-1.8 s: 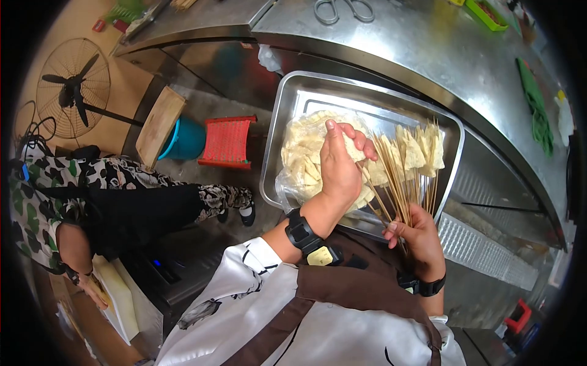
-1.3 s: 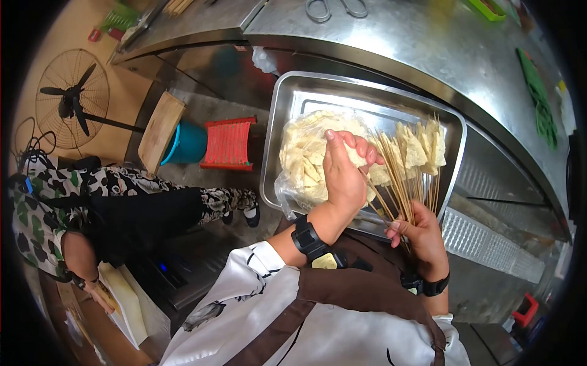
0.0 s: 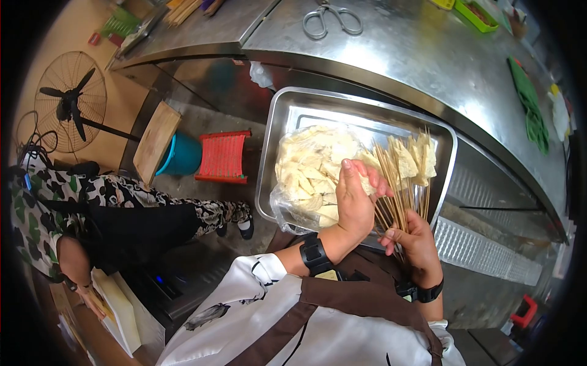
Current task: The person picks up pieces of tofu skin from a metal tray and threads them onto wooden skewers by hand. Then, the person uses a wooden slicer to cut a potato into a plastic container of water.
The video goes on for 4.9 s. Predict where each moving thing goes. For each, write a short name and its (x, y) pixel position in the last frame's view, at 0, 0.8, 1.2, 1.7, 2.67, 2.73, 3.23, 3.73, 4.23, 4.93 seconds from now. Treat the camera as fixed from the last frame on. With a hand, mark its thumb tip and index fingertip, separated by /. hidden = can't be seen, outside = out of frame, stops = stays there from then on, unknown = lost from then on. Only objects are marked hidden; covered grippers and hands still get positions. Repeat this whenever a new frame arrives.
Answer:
bunch of wooden skewers: (396, 195) (398, 194) (397, 203) (399, 202) (395, 198) (396, 197) (385, 221) (384, 209) (383, 199) (386, 197)
triangular tofu skin piece: hidden hidden hidden hidden (316, 186) (318, 182) (319, 174) (319, 167) (320, 160) (325, 158)
left hand: (343, 160)/(365, 172) (371, 177)/(370, 161) (365, 177)/(358, 164) (309, 211)/(309, 201) (319, 197)/(320, 187) (319, 188)/(320, 179) (328, 170)/(333, 158) unknown
right hand: (388, 230)/(392, 227) (395, 230)/(395, 223) (394, 233)/(398, 232) (397, 236)/(394, 230) (394, 235)/(394, 230) (394, 236)/(395, 231) (399, 237)/(400, 221) unknown

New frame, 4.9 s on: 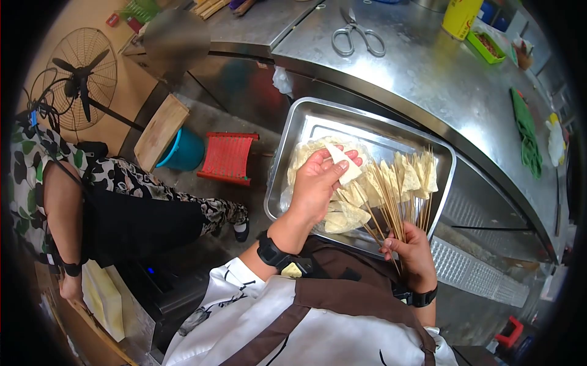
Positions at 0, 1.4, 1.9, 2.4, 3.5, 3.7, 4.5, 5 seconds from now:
triangular tofu skin piece: (346, 167) (357, 177) (361, 181) (361, 177) (369, 184) (370, 187) (376, 198) (379, 188)
left hand: (346, 160)/(345, 148) (344, 159)/(358, 159) (350, 164)/(361, 165) (348, 155)/(363, 157) (352, 165)/(370, 172) (355, 167)/(372, 175) (364, 177)/(379, 187) (383, 192)/(381, 174)

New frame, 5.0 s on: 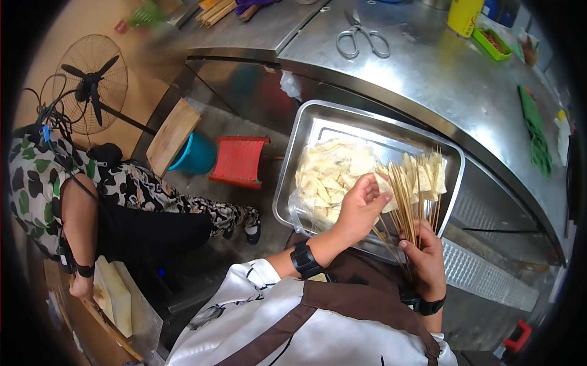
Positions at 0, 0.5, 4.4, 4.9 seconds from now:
left hand: (389, 197)/(388, 179) (346, 186)/(351, 171) unknown

